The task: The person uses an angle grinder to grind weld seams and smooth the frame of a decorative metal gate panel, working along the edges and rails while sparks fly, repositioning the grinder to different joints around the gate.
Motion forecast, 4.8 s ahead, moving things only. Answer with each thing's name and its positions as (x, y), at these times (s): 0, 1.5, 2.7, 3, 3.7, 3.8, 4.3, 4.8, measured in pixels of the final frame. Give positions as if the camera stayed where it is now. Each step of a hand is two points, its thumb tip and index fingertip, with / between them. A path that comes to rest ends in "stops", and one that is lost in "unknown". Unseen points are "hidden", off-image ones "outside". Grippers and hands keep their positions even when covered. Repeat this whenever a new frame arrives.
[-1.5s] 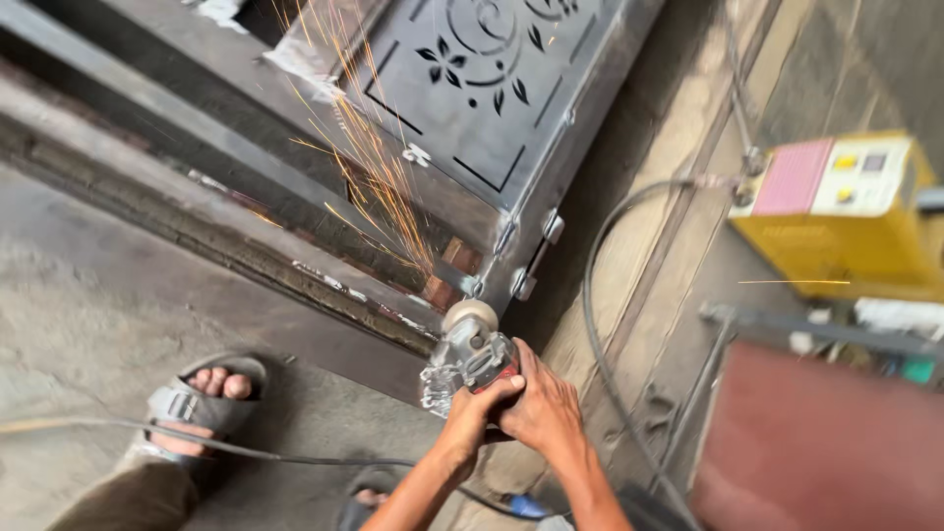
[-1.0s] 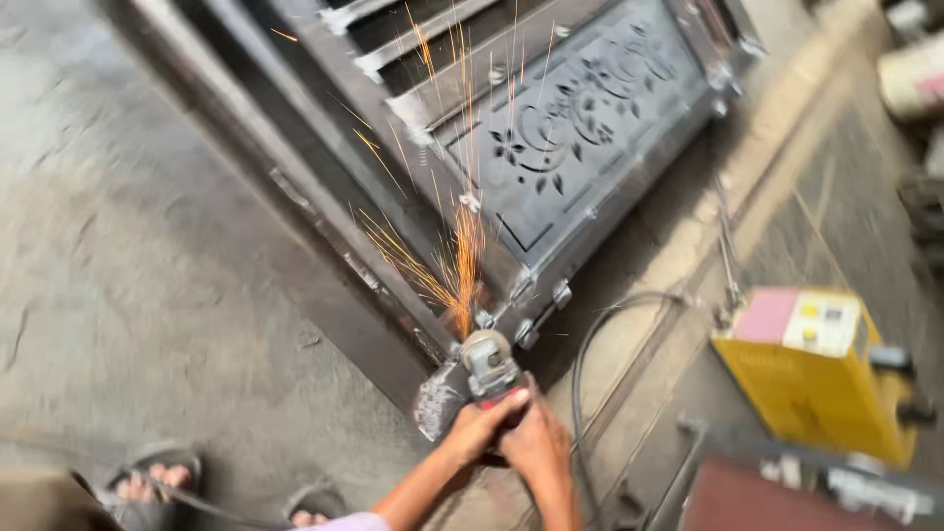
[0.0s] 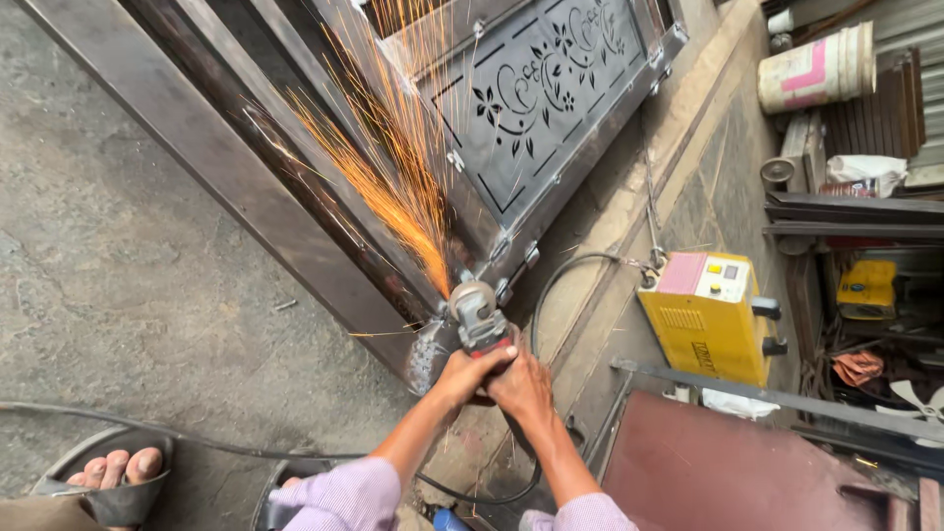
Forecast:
red and black angle grinder: (490, 345) (486, 363) (482, 373) (483, 371) (484, 369) (477, 365) (484, 370) (486, 373)
left hand: (521, 343)/(516, 354) (516, 357)/(511, 351) (504, 378)/(503, 373) (504, 377)/(503, 375) (511, 356)/(510, 368) (506, 355)/(497, 360) (510, 365)/(507, 383) (513, 371)/(509, 390)
right hand: (485, 363)/(508, 320) (474, 379)/(505, 337) (475, 390)/(503, 355) (473, 388)/(503, 352) (481, 381)/(493, 367) (469, 380)/(486, 355) (478, 386)/(505, 358) (481, 388)/(506, 361)

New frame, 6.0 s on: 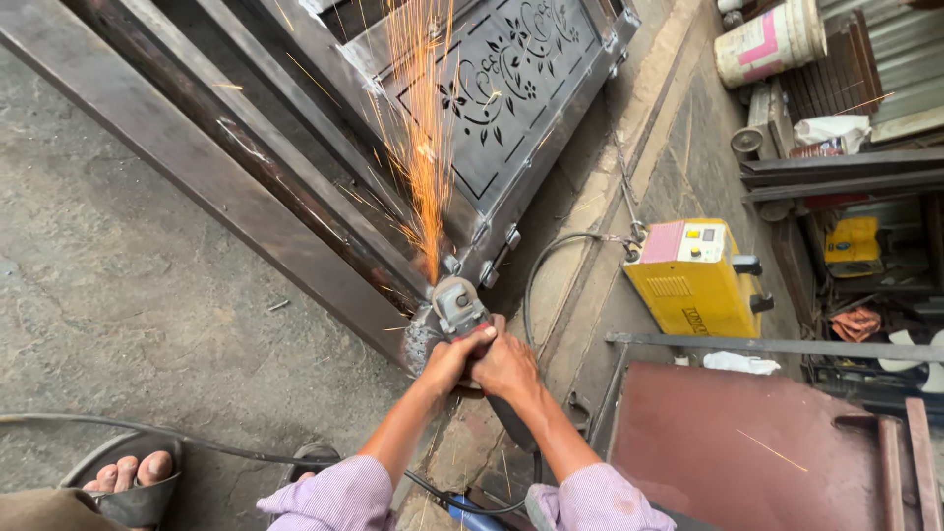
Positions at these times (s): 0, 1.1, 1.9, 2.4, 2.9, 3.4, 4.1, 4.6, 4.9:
red and black angle grinder: (475, 336) (495, 285) (498, 288) (496, 282) (493, 282) (495, 288) (490, 280) stops
left hand: (498, 322)/(497, 347) (524, 265)/(514, 297) (526, 268)/(518, 297) (517, 263)/(514, 295) (519, 263)/(509, 295) (520, 269)/(511, 300) (512, 260)/(508, 288) (516, 254)/(513, 264) (515, 259)/(509, 277)
right hand: (466, 353)/(493, 322) (484, 304)/(510, 281) (496, 302)/(513, 281) (485, 300)/(510, 280) (485, 304)/(509, 275) (487, 308)/(511, 279) (479, 301)/(506, 274) (476, 305)/(503, 270) (480, 298)/(504, 267)

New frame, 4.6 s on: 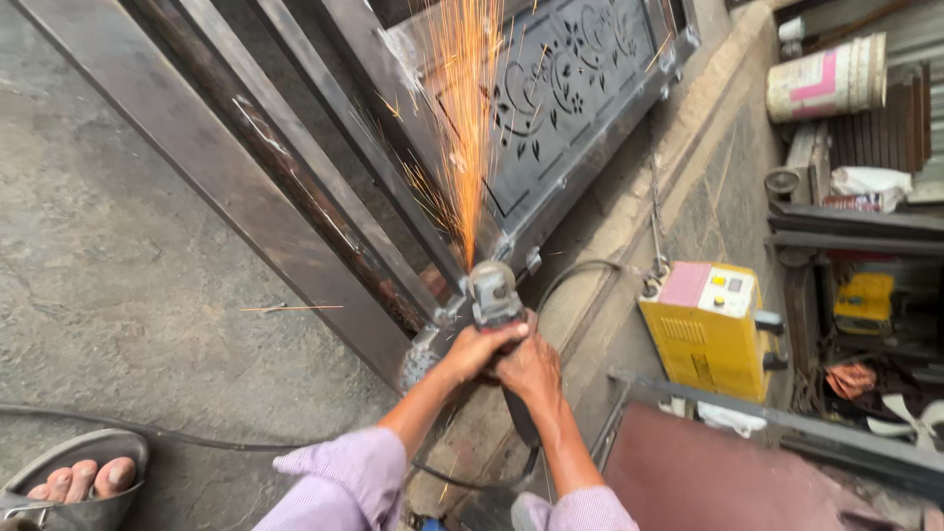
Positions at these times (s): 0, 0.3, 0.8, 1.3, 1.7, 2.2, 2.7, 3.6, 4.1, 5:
left hand: (544, 316)/(535, 316) (542, 320)/(529, 329) (545, 330)/(531, 341) (547, 316)/(534, 341) (540, 326)/(528, 333) (536, 327)/(525, 337) (532, 326)/(523, 340) (533, 323)/(523, 342) (539, 316)/(529, 340) (532, 316)/(524, 331)

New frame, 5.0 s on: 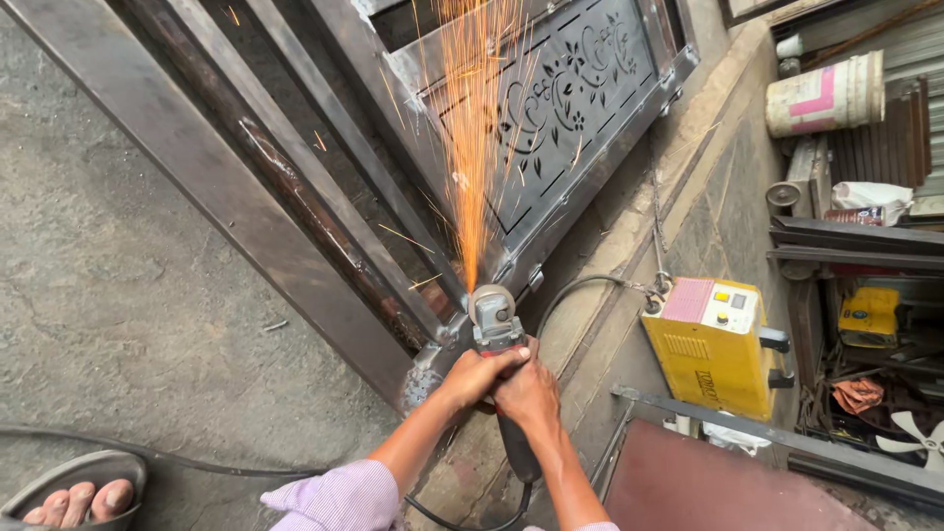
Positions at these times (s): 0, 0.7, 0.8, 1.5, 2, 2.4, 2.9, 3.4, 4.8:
red and black angle grinder: (504, 348) (504, 354) (505, 354) (509, 353) (532, 357) (565, 358) (543, 361) (543, 363) (536, 369)
left hand: (536, 340)/(527, 354) (538, 345)/(524, 369) (539, 347)/(529, 370) (539, 347)/(527, 370) (554, 347)/(541, 363) outside/(523, 494) (567, 394)/(535, 386) (589, 361)/(562, 367) (579, 372)/(550, 373)
right hand: (491, 366)/(525, 335) (490, 366)/(518, 344) (490, 369)/(523, 347) (490, 368)/(525, 348) (511, 353)/(549, 343) (549, 354)/(575, 347) (526, 363)/(559, 344) (529, 371)/(563, 344) (523, 381)/(551, 352)

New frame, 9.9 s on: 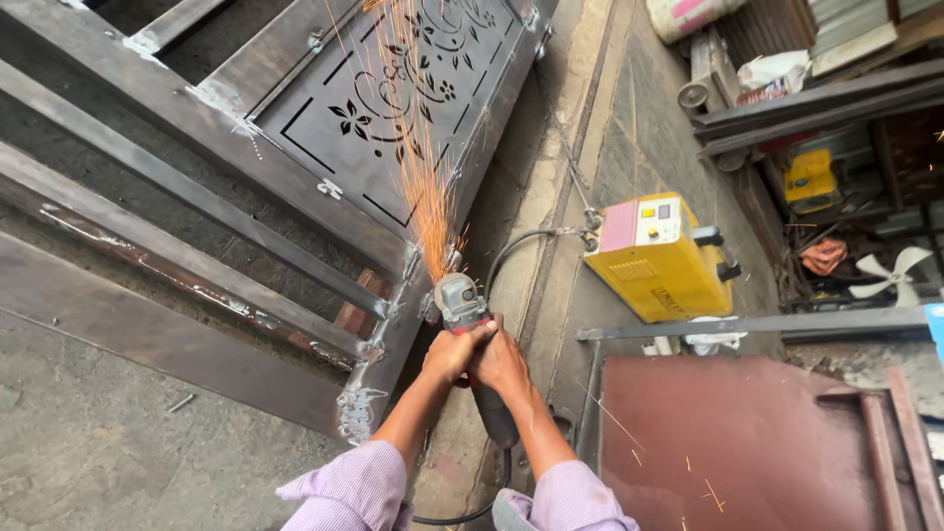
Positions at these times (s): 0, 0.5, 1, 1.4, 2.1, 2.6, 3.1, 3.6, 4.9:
red and black angle grinder: (472, 332) (470, 334) (462, 330) (462, 334) (449, 278) (464, 285) (465, 287) (455, 280) (459, 254)
left hand: (504, 316)/(482, 348) (503, 317)/(482, 340) (495, 311)/(481, 339) (493, 318)/(475, 345) (476, 262)/(470, 284) (492, 257)/(491, 278) (482, 259)/(480, 270) (474, 250)/(468, 256) (477, 232)/(474, 247)
right hand: (458, 341)/(486, 320) (451, 344)/(479, 320) (451, 342)/(481, 316) (447, 345)/(486, 310) (437, 294)/(460, 255) (464, 293)/(475, 271) (466, 302)/(480, 262) (459, 296)/(466, 249) (460, 269)/(471, 230)

